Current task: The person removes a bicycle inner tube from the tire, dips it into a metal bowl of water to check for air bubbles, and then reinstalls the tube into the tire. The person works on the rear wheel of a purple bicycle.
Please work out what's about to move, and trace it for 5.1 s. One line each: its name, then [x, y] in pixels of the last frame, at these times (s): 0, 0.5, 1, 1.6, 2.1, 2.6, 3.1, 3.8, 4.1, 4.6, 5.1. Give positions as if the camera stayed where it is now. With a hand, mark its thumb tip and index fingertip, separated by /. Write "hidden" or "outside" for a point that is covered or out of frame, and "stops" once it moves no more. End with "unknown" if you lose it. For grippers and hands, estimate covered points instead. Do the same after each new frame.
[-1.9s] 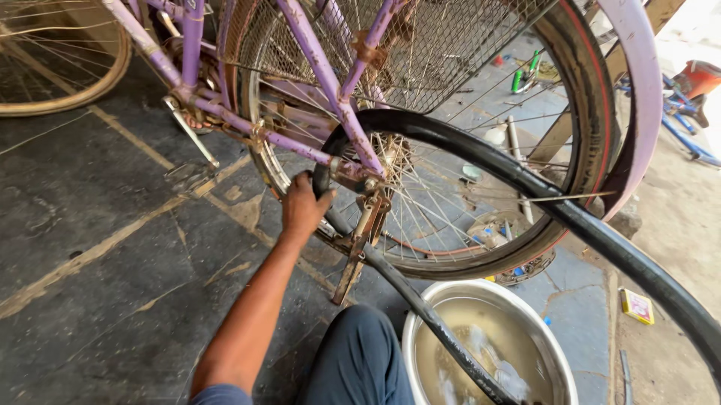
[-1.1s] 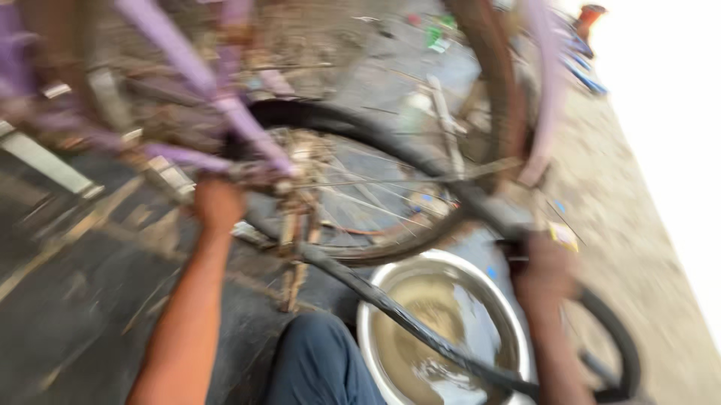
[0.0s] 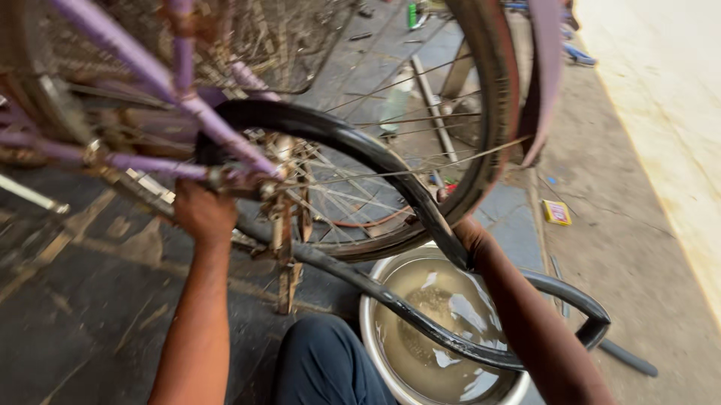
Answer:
black rubber inner tube: [389, 166] [380, 134] [391, 136] [423, 172] [422, 177] [427, 171] [433, 164] [423, 168] [420, 157] [380, 122] [399, 123]
spoked bicycle wheel with red-striped tire: [299, 118] [311, 107] [309, 108] [281, 117] [277, 129] [277, 128] [294, 126] [294, 126] [294, 126] [291, 114] [302, 108]
left hand: [226, 170]/[193, 174] [236, 186]/[211, 177] [233, 193]/[202, 188] [207, 177]/[182, 175] [209, 179]/[183, 176] [195, 199]/[178, 195] [208, 189]/[179, 187] [220, 193]/[188, 182] [220, 189]/[193, 181] [226, 193]/[201, 188] [241, 203]/[214, 207]
right hand: [438, 191]/[411, 207] [478, 180]/[449, 183] [483, 170]/[469, 168] [500, 250]/[513, 235] [449, 234]/[403, 230] [475, 205]/[446, 197] [495, 234]/[526, 210] [510, 263]/[537, 246] [448, 261]/[439, 250] [466, 211]/[430, 193] [493, 243]/[504, 224]

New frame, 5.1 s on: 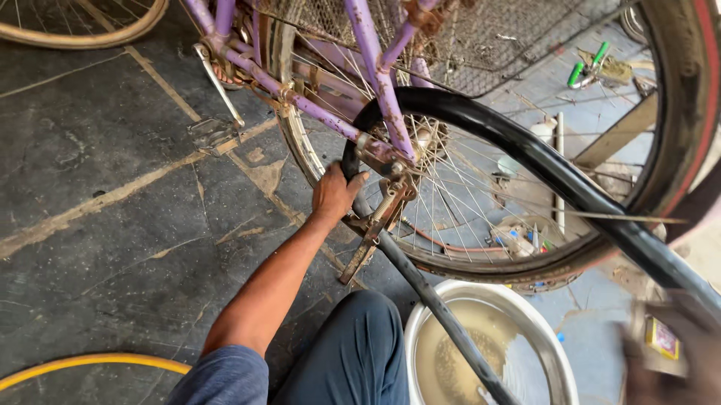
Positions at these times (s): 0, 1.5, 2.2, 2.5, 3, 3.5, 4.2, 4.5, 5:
black rubber inner tube: [546, 163] [542, 160] [575, 194] [544, 212] [557, 220] [540, 164] [481, 368] outside [483, 391]
spoked bicycle wheel with red-striped tire: [456, 116] [460, 118] [448, 119] [448, 119] [448, 119] [454, 121] [478, 236] stops
left hand: [367, 176]/[343, 170] [367, 165]/[348, 152] [364, 168]/[343, 161] [361, 169]/[340, 159] [355, 165]/[342, 152] [365, 176]/[349, 171] [428, 313]/[424, 292] [453, 350]/[452, 327] [445, 326]/[443, 324]
right hand: [611, 322]/[635, 308] [591, 276]/[544, 257] [659, 310]/[717, 313] [573, 311]/[630, 309] [547, 306]/[547, 291] [633, 288]/[587, 255] outside outside outside

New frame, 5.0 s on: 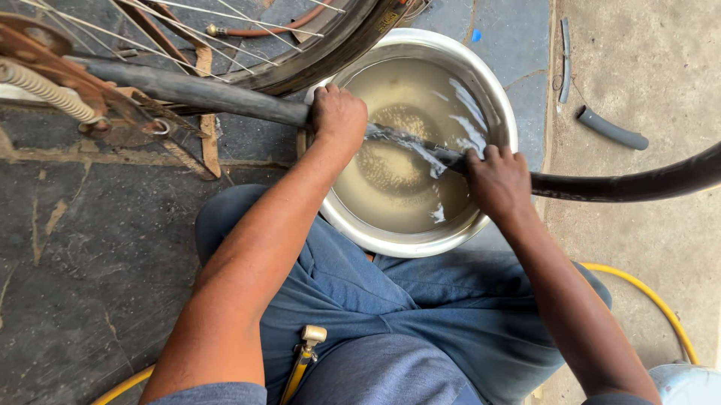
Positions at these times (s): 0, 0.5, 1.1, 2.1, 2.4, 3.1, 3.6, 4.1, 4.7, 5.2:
black rubber inner tube: [417, 146] [413, 143] [410, 140] [411, 138] [421, 141] [365, 105] outside outside outside outside
spoked bicycle wheel with red-striped tire: [208, 28] [208, 28] [208, 28] [208, 28] [208, 28] [208, 28] [208, 28] [208, 28] outside outside
left hand: [349, 114]/[347, 112] [350, 115]/[346, 111] [352, 116]/[349, 110] [356, 110]/[353, 105] [362, 103]/[356, 94] [78, 53]/[105, 74] outside/[49, 8] outside outside [35, 1]/outside
right hand: [472, 169]/[471, 150] [470, 165]/[475, 155] [470, 165]/[477, 150] [468, 159]/[474, 148] [473, 165]/[477, 140] [453, 168]/[476, 137] [454, 157]/[471, 125] [464, 98]/[484, 58] outside outside

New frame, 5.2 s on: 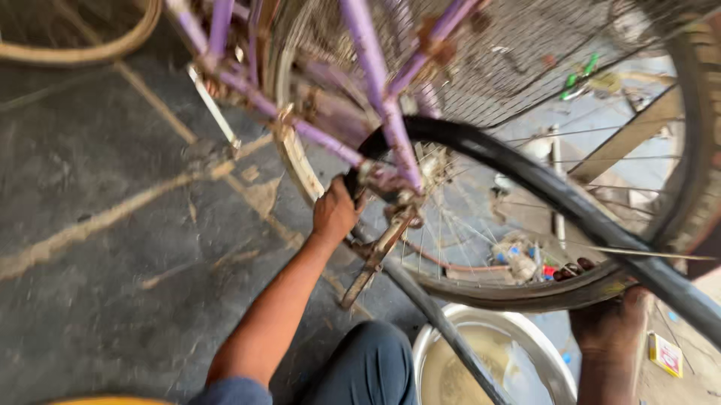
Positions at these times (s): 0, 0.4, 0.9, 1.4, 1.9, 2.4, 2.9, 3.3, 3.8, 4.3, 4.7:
black rubber inner tube: [546, 188] [561, 201] [531, 231] [557, 214] [538, 173] [544, 181] [518, 163] [471, 364] [492, 383] outside outside
spoked bicycle wheel with red-striped tire: [462, 141] [467, 144] [467, 144] [467, 144] [452, 145] [453, 143] [447, 155] [470, 150] stops
left hand: [362, 196]/[341, 175] [362, 197]/[338, 172] [363, 182]/[340, 163] [364, 183]/[352, 164] [364, 191]/[345, 182] [361, 179]/[340, 157] [358, 181]/[346, 165] [354, 185]/[330, 176] [363, 195]/[349, 183] [468, 370]/[464, 345] [445, 364]/[444, 350]
right hand: [647, 292]/[605, 266] [671, 359]/[709, 351] [563, 343]/[624, 336] [567, 328]/[552, 308] [648, 291]/[598, 273] [597, 322]/[578, 305] [598, 307]/[561, 278] [581, 356]/[588, 331] outside outside outside

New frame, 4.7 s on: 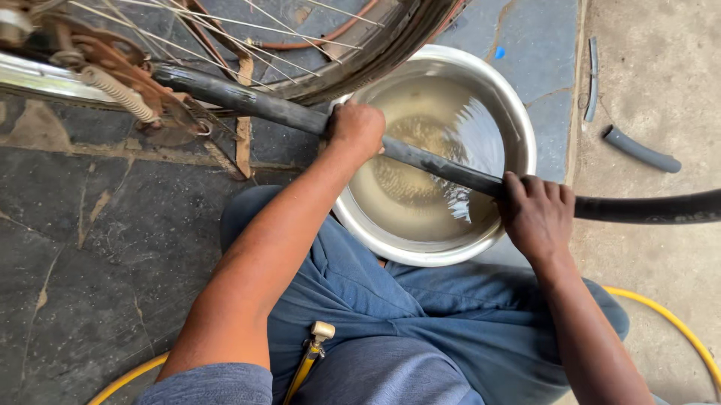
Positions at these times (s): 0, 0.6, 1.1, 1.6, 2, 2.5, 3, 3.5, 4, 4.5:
black rubber inner tube: [445, 169] [434, 159] [430, 158] [444, 158] outside outside outside outside outside outside
left hand: [378, 142]/[371, 129] [367, 131]/[366, 128] [370, 126]/[368, 124] [381, 140]/[376, 114] [375, 151]/[372, 106] [116, 35]/[80, 18] [78, 4]/[9, 4] outside [86, 8]/[37, 3] [31, 2]/outside
right hand: [500, 200]/[508, 174] [494, 185]/[488, 166] [493, 183]/[489, 163] [486, 189]/[506, 165] outside [474, 83]/[532, 28] outside outside outside outside

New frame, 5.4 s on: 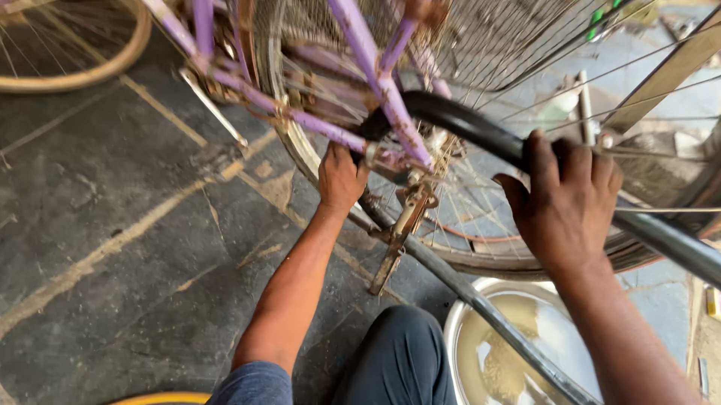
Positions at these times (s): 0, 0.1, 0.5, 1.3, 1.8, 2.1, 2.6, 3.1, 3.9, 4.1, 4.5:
black rubber inner tube: [507, 146] [494, 140] [570, 179] [534, 374] outside [520, 404] [517, 401] [523, 397] [586, 175] [569, 157] [583, 167]
left hand: [370, 156]/[348, 136] [370, 161]/[349, 142] [365, 171]/[346, 155] [467, 306]/[467, 296] [465, 349]/[465, 329] [464, 329]/[464, 325] [465, 329]/[464, 324] [470, 330]/[473, 320] [380, 189]/[370, 194] [403, 194]/[389, 188] [377, 173]/[355, 157]
right hand: [503, 178]/[535, 136] [497, 176]/[529, 132] [468, 142]/[490, 94] outside outside outside outside outside outside outside outside

